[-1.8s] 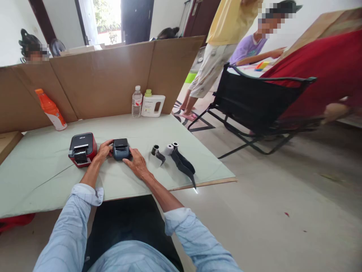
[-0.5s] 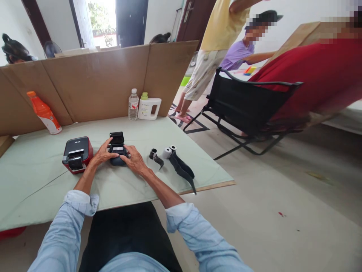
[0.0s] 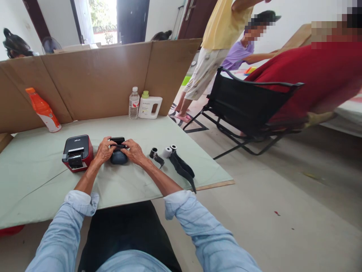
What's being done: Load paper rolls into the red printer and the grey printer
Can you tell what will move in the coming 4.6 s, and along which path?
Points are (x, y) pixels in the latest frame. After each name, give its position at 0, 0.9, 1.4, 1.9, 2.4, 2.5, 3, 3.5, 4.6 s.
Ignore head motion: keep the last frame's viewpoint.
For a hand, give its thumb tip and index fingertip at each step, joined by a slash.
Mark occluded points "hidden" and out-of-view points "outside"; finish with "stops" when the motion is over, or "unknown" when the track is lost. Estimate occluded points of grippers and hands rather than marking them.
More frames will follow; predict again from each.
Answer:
small white paper roll with short printed tail: (118, 146) (144, 157) (149, 151) (152, 156) stops
small dark paper roll: (154, 153) (154, 153) (154, 153) (155, 150) (130, 139) (127, 141) (120, 146) (122, 161) (118, 148)
left hand: (115, 146)/(117, 146) (140, 156)/(147, 158) (143, 147)/(154, 145) (151, 147)/(158, 146) (124, 137)/(130, 133) (118, 138)/(123, 133) (113, 145)/(118, 140) (115, 159)/(119, 155) (111, 148)/(116, 145)
right hand: (122, 149)/(119, 146) (159, 161)/(157, 156) (157, 163)/(157, 157) (162, 160)/(159, 155) (147, 156)/(151, 147) (147, 158)/(149, 152) (142, 152)/(143, 143) (125, 160)/(118, 155) (122, 145)/(115, 145)

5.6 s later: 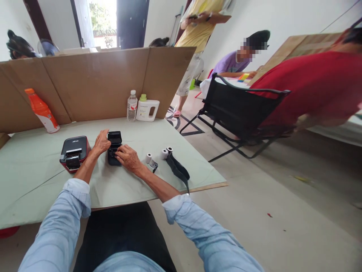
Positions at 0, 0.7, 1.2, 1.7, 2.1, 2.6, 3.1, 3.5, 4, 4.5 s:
grey printer: (115, 151) (114, 154) (115, 153) (117, 151) (134, 142) (139, 142) stops
red printer with black lid: (75, 153) (75, 153) (75, 153) (75, 153) (75, 153) (75, 153) (85, 153) (111, 154) (112, 155) (112, 152)
left hand: (105, 143)/(110, 131) (113, 168)/(110, 148) (112, 165)/(110, 148) (115, 163)/(114, 140) (132, 155)/(131, 133) (111, 145)/(104, 127) (90, 166)/(82, 151) (107, 166)/(103, 151) (104, 166)/(103, 157) (99, 160)/(106, 153)
right hand: (116, 155)/(113, 155) (114, 163)/(116, 147) (115, 163)/(118, 147) (115, 160)/(120, 145) (116, 165)/(121, 170) (114, 167)/(116, 170) (90, 167)/(95, 145) (117, 168)/(124, 150) (117, 166)/(123, 150) (119, 163)/(123, 146)

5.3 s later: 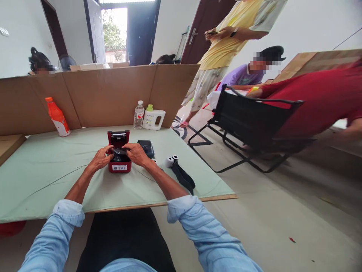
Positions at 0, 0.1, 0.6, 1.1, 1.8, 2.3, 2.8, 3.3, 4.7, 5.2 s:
thin paper roll with long glossy black tail: (118, 153) (119, 152) (123, 140) (193, 146) (180, 164) (178, 168) (178, 163) stops
white paper roll with long black tail: (170, 162) (170, 162) (170, 162) (170, 162) hidden hidden (174, 162) (159, 156) (122, 150) (119, 157)
left hand: (112, 156)/(116, 147) (112, 157)/(116, 150) (121, 149)/(123, 145) (172, 140)/(179, 140) unknown
right hand: (127, 152)/(119, 150) (126, 150)/(120, 150) (125, 132)/(125, 137) (208, 150)/(206, 150) (181, 174)/(180, 170) (181, 176)/(181, 171) (193, 175)/(197, 166) (168, 182)/(170, 161) (124, 149)/(118, 148) (124, 159)/(116, 157)

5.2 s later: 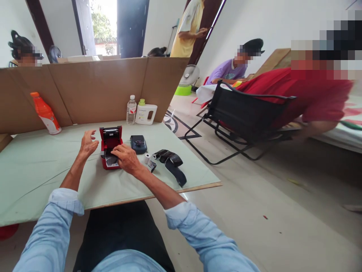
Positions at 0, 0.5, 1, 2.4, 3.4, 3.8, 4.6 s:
grey printer: (139, 144) (139, 144) (139, 144) (139, 144) (138, 143) (119, 147) (113, 156)
red printer with black lid: (112, 151) (113, 153) (111, 153) (72, 152) stops
left hand: (98, 142)/(99, 132) (103, 160)/(104, 143) (107, 164)/(103, 148) (73, 164)/(63, 148) (138, 152)/(135, 143) (119, 158)/(117, 146) (110, 164)/(108, 155)
right hand: (117, 156)/(109, 154) (118, 163)/(110, 158) (114, 162)/(118, 144) (76, 161)/(80, 148) (138, 139)/(143, 139) (119, 148)/(121, 143) (114, 166)/(118, 151)

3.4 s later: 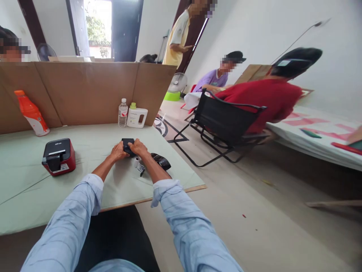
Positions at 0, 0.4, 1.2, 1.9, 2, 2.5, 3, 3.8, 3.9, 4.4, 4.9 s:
grey printer: (128, 147) (109, 151) (102, 161) (103, 161) (103, 160) (104, 160) (104, 161) (104, 160) stops
left hand: (128, 156)/(126, 146) (109, 162)/(108, 150) (99, 169)/(98, 159) (97, 157)/(96, 157) (96, 158)/(96, 156) (96, 159)/(97, 156) (97, 159)/(96, 156) (98, 153)/(96, 154) (98, 154)/(97, 153) (99, 150)/(98, 150) (98, 163)/(101, 148)
right hand: (129, 143)/(134, 143) (109, 152)/(112, 147) (104, 171)/(108, 155) (104, 170)/(109, 154) (104, 170)/(109, 154) (104, 170)/(109, 155) (103, 170)/(108, 154) (104, 169)/(109, 154) stops

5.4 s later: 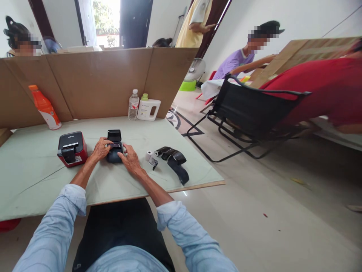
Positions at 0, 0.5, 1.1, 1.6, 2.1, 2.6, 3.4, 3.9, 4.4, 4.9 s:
small white paper roll with short printed tail: (149, 156) (149, 156) (149, 156) (149, 156) (149, 156) (150, 148) (149, 149) (138, 135) (124, 148) (124, 156)
small dark paper roll: (115, 147) (112, 143) (140, 157) (151, 160) (152, 157) (150, 159) (149, 158) (150, 155) (155, 161) (155, 161)
left hand: (110, 146)/(114, 144) (112, 147)/(113, 145) (131, 151)/(138, 152) (138, 157)/(149, 157) (140, 156)/(151, 153) (148, 150)/(153, 148) (148, 152)/(153, 152) (137, 138)/(139, 135) (121, 149)/(119, 146) (124, 161)/(121, 153)
right hand: (119, 153)/(120, 143) (117, 143)/(110, 142) (144, 161)/(139, 160) (157, 163)/(158, 160) (159, 156)/(154, 156) (155, 149)/(151, 149) (153, 149)/(149, 151) (145, 158)/(145, 156) (131, 152)/(129, 144) (126, 159)/(124, 159)

